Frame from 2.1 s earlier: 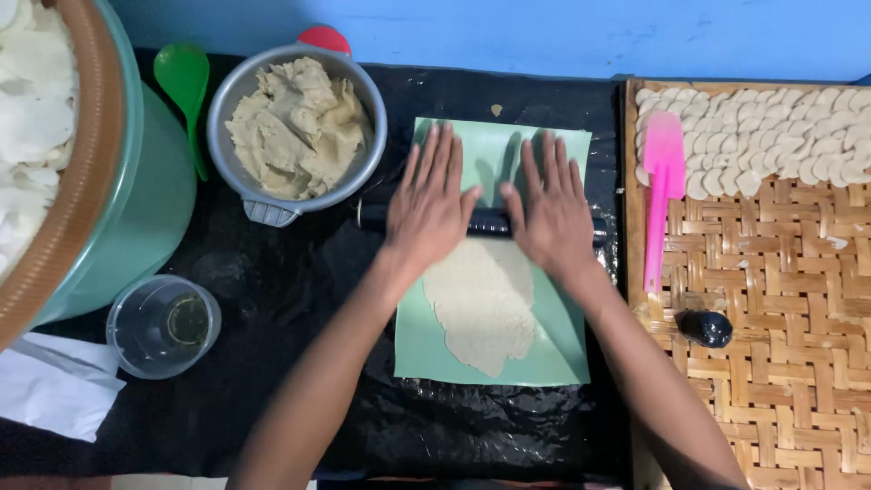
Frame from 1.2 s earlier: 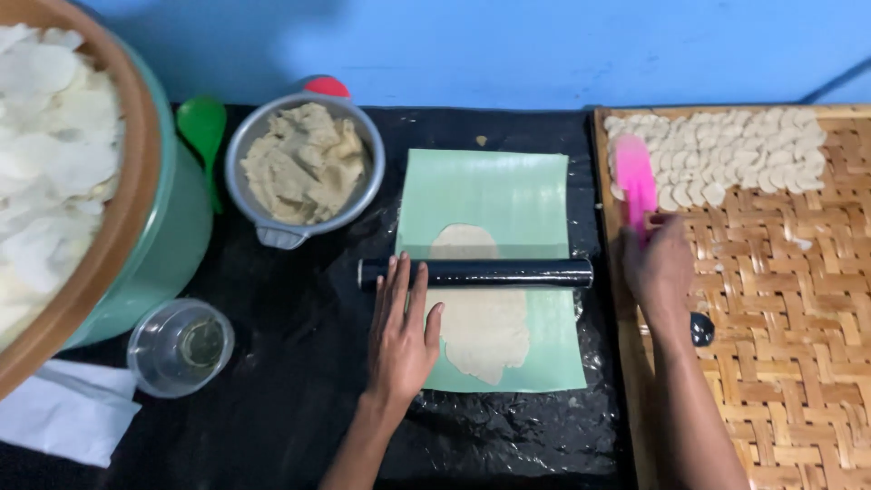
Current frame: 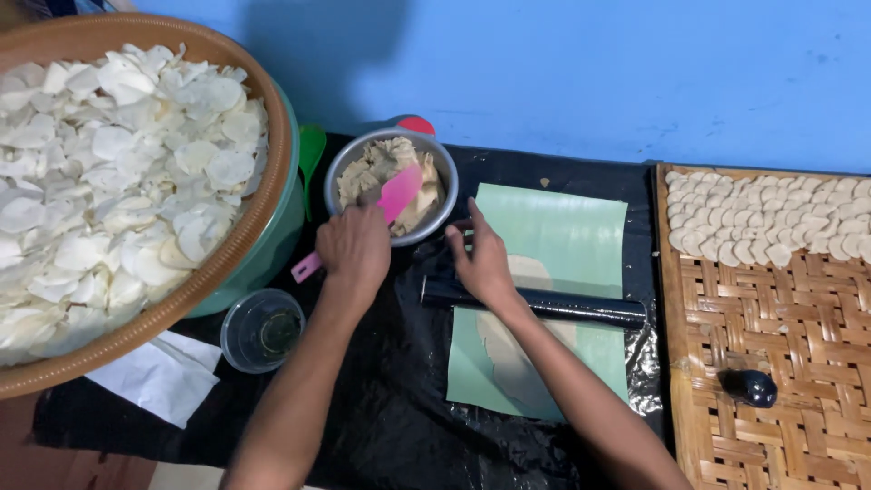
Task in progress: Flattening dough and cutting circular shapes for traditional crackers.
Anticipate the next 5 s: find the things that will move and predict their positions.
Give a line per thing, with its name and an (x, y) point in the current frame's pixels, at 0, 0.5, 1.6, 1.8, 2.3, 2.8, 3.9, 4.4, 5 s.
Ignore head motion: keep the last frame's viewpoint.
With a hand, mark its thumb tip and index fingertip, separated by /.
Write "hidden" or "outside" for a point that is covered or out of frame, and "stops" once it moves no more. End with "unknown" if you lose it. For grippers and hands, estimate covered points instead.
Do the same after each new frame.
black rolling pin: (533, 302) (533, 302) (533, 302) (522, 307) (518, 275) (506, 270) (507, 253) stops
pink spatula: (370, 218) (386, 208) (384, 227) (405, 253) (528, 348) (546, 332) (529, 369) (511, 394) (517, 403)
light green plastic mat: (544, 297) (544, 297) (544, 297) (544, 297) (544, 297) (544, 316) (529, 302) stops
small lump of dough: hidden (431, 191) (429, 196) (452, 216) (576, 344) (596, 370) (571, 348) (558, 357) (567, 362)
left hand: (373, 218)/(371, 218) (399, 198)/(385, 208) (385, 210)/(379, 222) (403, 238)/(391, 250) (508, 358)/(521, 334) (509, 330)/(572, 344) (502, 378)/(562, 364) (495, 424)/(540, 385) (503, 441)/(536, 389)
right hand: (449, 231)/(470, 202) (435, 219)/(456, 187) (456, 270)/(465, 224) (551, 348)/(543, 263) (589, 248)/(599, 212) (586, 233)/(588, 202) (587, 219)/(600, 214) stops

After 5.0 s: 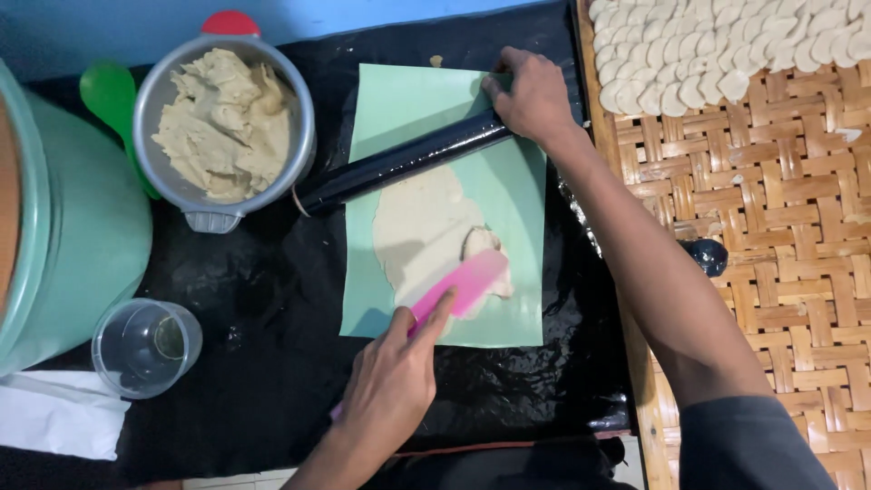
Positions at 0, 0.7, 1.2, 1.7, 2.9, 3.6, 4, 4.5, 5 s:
black rolling pin: (415, 157) (414, 160) (414, 157) (415, 158) (428, 162) (510, 159) (476, 242) (473, 275) (470, 247)
pink spatula: (427, 313) (477, 307) (481, 319) (465, 342) (341, 243) (321, 226) (331, 231) stops
small lump of dough: (485, 253) (490, 242) (496, 250) (502, 260) (492, 267) stops
left hand: (431, 351)/(455, 290) (481, 339)/(479, 278) (491, 353)/(485, 289) (465, 380)/(473, 313) (359, 268)/(340, 222) (337, 249)/(321, 217) (411, 257)/(394, 207) (477, 297)/(471, 251) (484, 224)/(456, 170)
right hand: (488, 83)/(502, 73) (487, 85)/(502, 77) (487, 83)/(501, 75) (488, 85)/(501, 78) (485, 91)/(507, 72) (559, 201)/(593, 159) (546, 279)/(579, 238) (535, 296)/(550, 244) (531, 218)/(541, 168)

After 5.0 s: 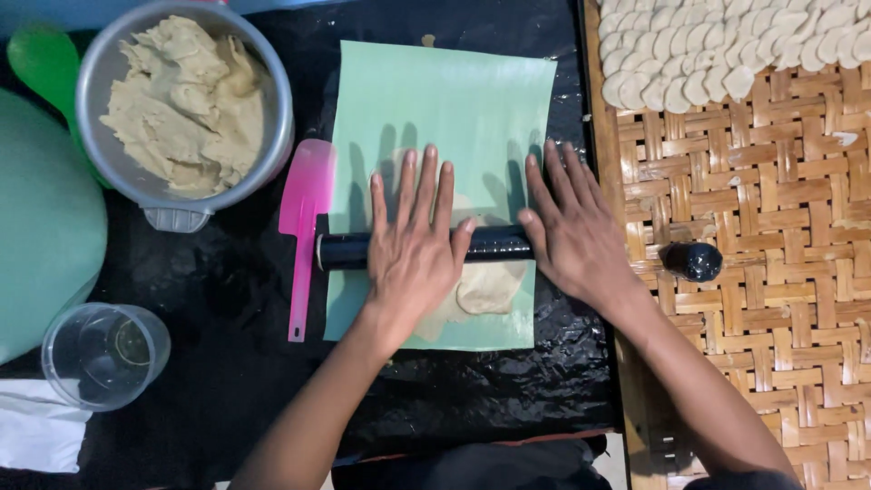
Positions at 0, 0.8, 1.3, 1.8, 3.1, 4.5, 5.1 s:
black rolling pin: (456, 245) (455, 209) (452, 281) (458, 283) (464, 293) (466, 313) (455, 265)
light green plastic mat: (437, 196) (430, 179) (417, 186) stops
left hand: (472, 221)/(440, 161) (445, 234)/(442, 180) (449, 297)/(458, 252) (456, 311)/(450, 248) (439, 347)/(454, 296) (467, 336)/(454, 291) (454, 224)/(410, 170)
right hand: (522, 214)/(533, 159) (511, 87)/(523, 9) (526, 235)/(532, 179) (526, 252)/(541, 195) (550, 313)/(558, 263) (537, 323)/(537, 281) (501, 209)/(513, 153)

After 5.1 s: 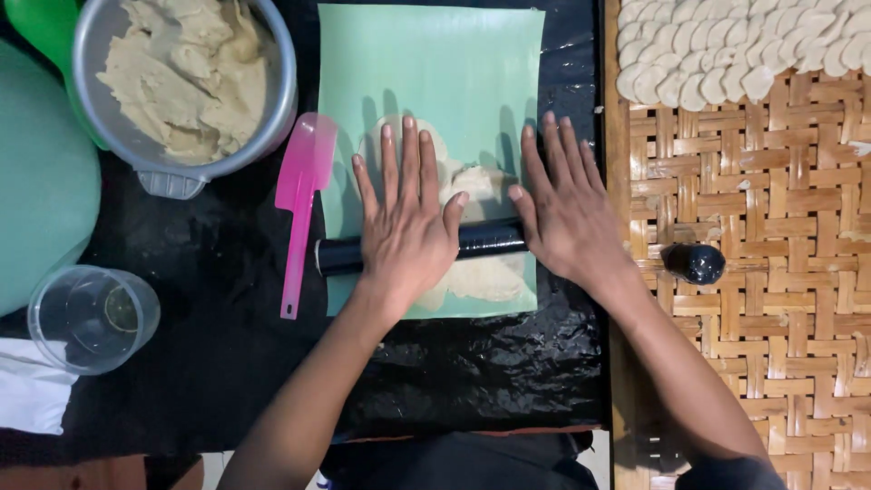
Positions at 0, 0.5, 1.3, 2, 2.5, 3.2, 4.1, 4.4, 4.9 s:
black rolling pin: (460, 242) (459, 270) (466, 209) (460, 227) (464, 277) (458, 260) (461, 202) (457, 174) (454, 170)
light green plastic mat: (430, 161) (430, 161) (430, 161) (432, 211) (441, 210) stops
left hand: (462, 200)/(420, 137) (448, 299)/(457, 254) (475, 162)/(428, 104) (466, 250)/(454, 204) (471, 296)/(460, 250) (481, 264)/(444, 198) (470, 164)/(431, 103) (461, 101)/(402, 38) (445, 199)/(442, 149)
right hand: (514, 187)/(531, 127) (526, 287)/(548, 237) (498, 105)/(547, 17) (559, 106)/(578, 46) (542, 280)/(545, 240) (522, 246)/(546, 184) (514, 156)/(529, 99) (515, 97)/(529, 40) (550, 91)/(551, 61)

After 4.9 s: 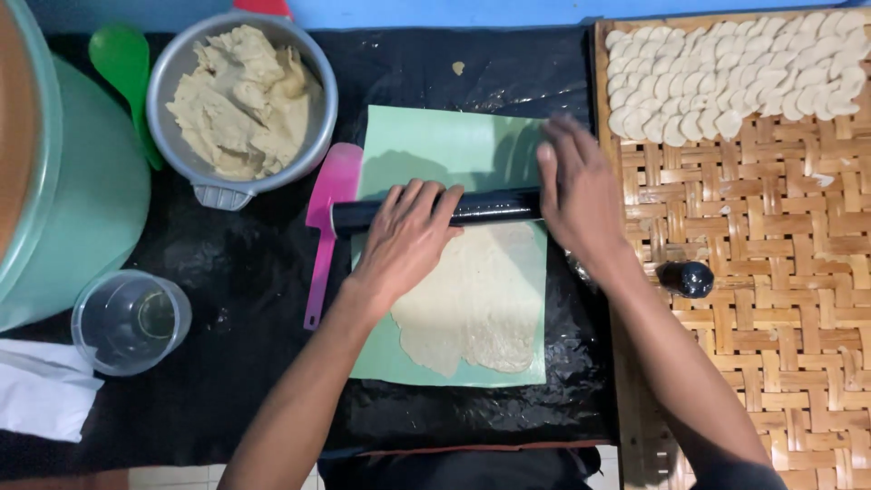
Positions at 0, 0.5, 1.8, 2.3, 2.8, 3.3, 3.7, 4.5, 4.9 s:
black rolling pin: (465, 208) (477, 255) (471, 163) (482, 248) (485, 188) (490, 181) (437, 121) (391, 138) (381, 141)
light green plastic mat: (455, 245) (455, 245) (455, 245) (455, 245) (455, 245) (455, 245) (456, 237) (513, 245) (508, 233)
small black round cutter: (689, 279) (689, 279) (689, 279) (689, 279) (689, 279) (689, 279) (689, 279) (689, 279) (698, 264)
left hand: (456, 234)/(456, 190) (472, 280)/(465, 228) (461, 197)/(452, 147) (461, 276)/(456, 231) (482, 141)/(459, 81) (472, 212)/(463, 162) (421, 186)/(389, 154) (397, 182)/(368, 176) (409, 170)/(389, 148)
right hand: (550, 146)/(551, 123) (529, 275)/(543, 235) (583, 92)/(576, 82) (524, 265)/(537, 223) (528, 140)/(549, 86) (622, 77)/(603, 77) (561, 110)/(562, 102) (610, 125)/(617, 101) (678, 253)/(706, 218)

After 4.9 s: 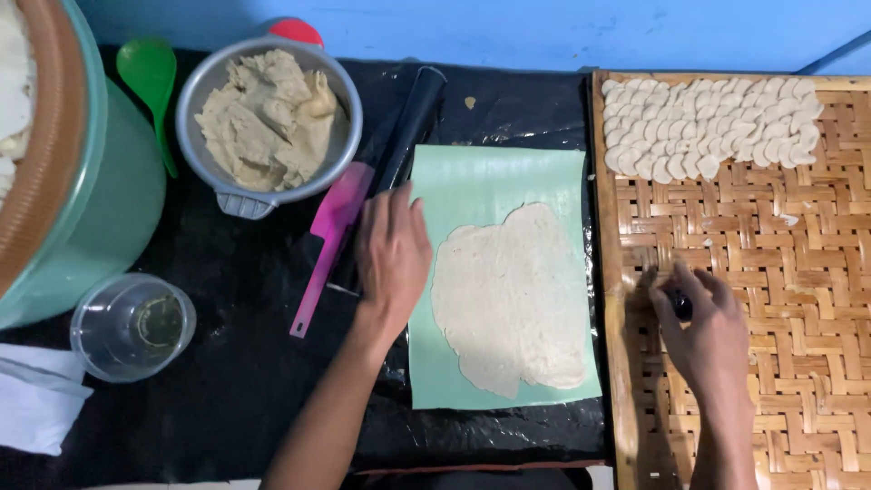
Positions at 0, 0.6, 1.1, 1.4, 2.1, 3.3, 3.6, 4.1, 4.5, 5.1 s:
small black round cutter: (678, 304) (548, 272) (450, 242) (454, 240) (459, 239) (489, 239) (489, 239) (514, 225) (522, 233) (522, 232)
left hand: (416, 202)/(399, 180) (415, 232)/(411, 215) (416, 251)/(414, 230) (418, 253)/(417, 232) (416, 250)/(417, 229) (418, 254)/(418, 236) stops
right hand: (656, 295)/(679, 264) (538, 286)/(564, 246) (456, 264)/(466, 223) (444, 256)/(472, 236) (454, 255)/(479, 232) (483, 258)/(505, 237) (483, 259)/(503, 235) (500, 247)/(524, 221) (522, 255)/(536, 217) (513, 255)/(532, 229)

